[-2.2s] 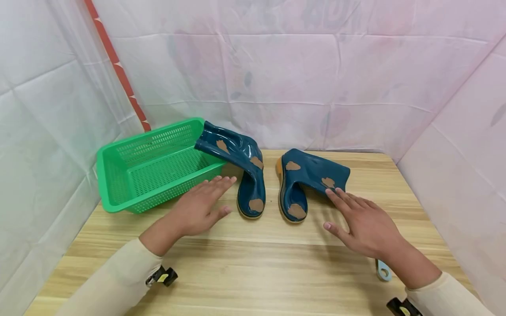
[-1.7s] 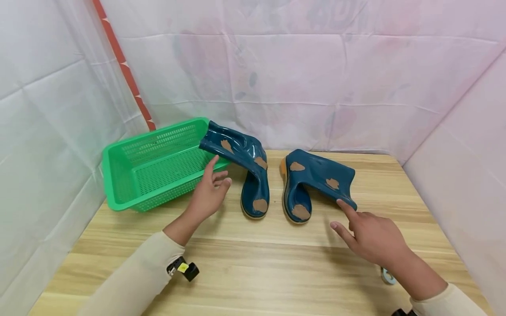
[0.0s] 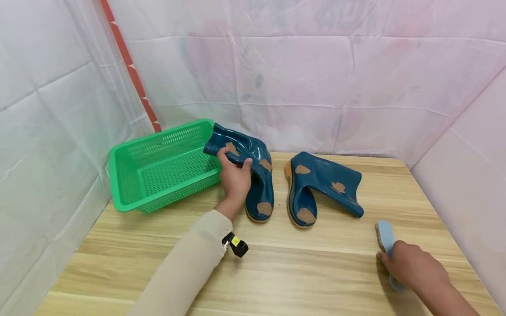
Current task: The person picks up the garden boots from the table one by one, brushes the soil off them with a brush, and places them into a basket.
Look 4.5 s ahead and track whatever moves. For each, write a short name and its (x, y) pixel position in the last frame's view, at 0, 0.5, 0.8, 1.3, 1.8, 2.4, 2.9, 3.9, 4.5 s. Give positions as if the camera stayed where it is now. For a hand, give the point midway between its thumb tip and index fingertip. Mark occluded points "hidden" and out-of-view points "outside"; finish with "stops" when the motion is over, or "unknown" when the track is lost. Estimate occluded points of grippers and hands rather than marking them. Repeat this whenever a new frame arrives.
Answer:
dark teal rubber boot: (250, 159) (251, 158) (252, 158) (254, 159) (258, 168) (260, 179) (268, 188) stops
light blue scrub brush: (391, 250) (393, 249) (393, 248) (393, 248) (394, 248) (393, 245) (392, 240) (332, 210) (295, 224)
left hand: (242, 152) (242, 151) (244, 151) (250, 149) (253, 153) (250, 166) (258, 179) stops
right hand: (395, 266) (399, 267) (399, 266) (399, 266) (399, 265) (398, 262) (398, 248) (340, 213) (301, 227)

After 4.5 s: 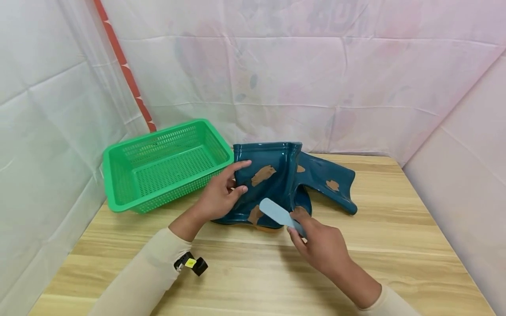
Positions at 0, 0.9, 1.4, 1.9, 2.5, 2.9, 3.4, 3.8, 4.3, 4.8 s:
light blue scrub brush: (286, 219) (276, 237) (275, 230) (277, 240) (275, 231) (277, 238) (274, 251) (274, 226) (273, 239) (270, 246)
right hand: (296, 225) (284, 243) (283, 235) (285, 246) (284, 237) (285, 243) (283, 252) (282, 234) (281, 244) (280, 250)

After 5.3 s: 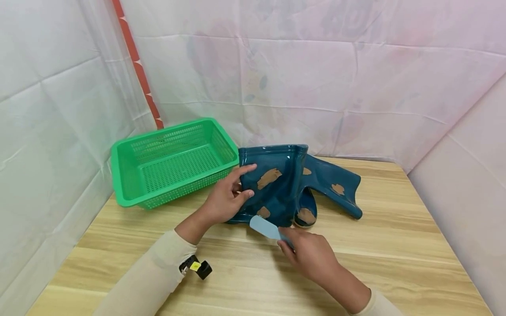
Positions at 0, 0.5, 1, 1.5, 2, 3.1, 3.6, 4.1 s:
light blue scrub brush: (276, 233) (276, 240) (293, 227) (277, 232) (292, 228) (279, 229) (291, 222) (280, 230)
right hand: (283, 239) (284, 246) (302, 234) (284, 238) (300, 235) (286, 234) (298, 230) (288, 235)

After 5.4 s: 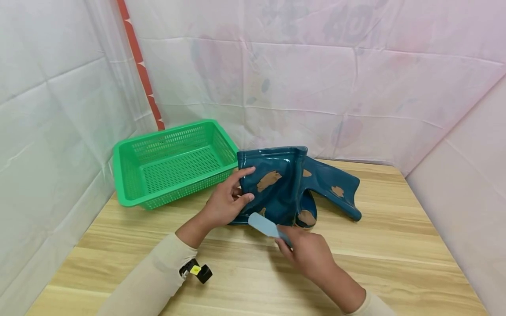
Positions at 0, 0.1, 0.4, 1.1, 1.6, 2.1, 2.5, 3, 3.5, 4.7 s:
light blue scrub brush: (274, 231) (270, 232) (275, 231) (274, 229) (283, 223) (280, 232) (281, 226) (283, 223) (280, 233) (279, 236)
right hand: (282, 236) (278, 237) (282, 237) (280, 235) (291, 231) (288, 238) (287, 232) (290, 230) (288, 238) (285, 241)

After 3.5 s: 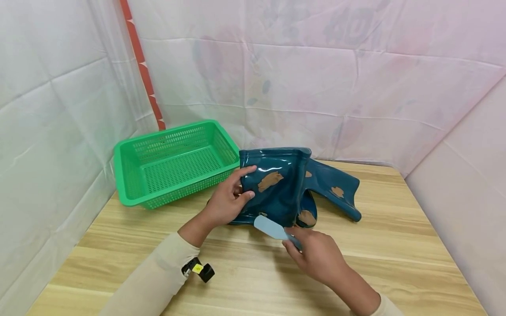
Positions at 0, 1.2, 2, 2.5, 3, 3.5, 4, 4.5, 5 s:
light blue scrub brush: (281, 233) (279, 236) (294, 215) (296, 197) (282, 212) (285, 202) (285, 209) (285, 208) (293, 199)
right hand: (289, 238) (286, 241) (304, 222) (305, 205) (291, 219) (296, 210) (296, 217) (294, 217) (302, 210)

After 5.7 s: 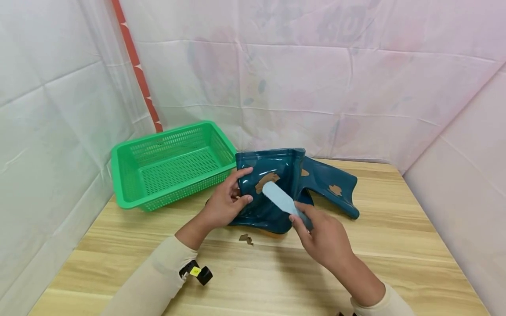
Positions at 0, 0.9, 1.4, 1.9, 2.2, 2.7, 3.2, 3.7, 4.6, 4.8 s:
light blue scrub brush: (288, 205) (285, 205) (282, 209) (285, 199) (280, 210) (297, 192) (295, 199) (284, 206) (275, 212) (277, 207)
right hand: (299, 214) (296, 214) (292, 217) (296, 208) (288, 218) (307, 203) (304, 208) (294, 214) (284, 220) (287, 216)

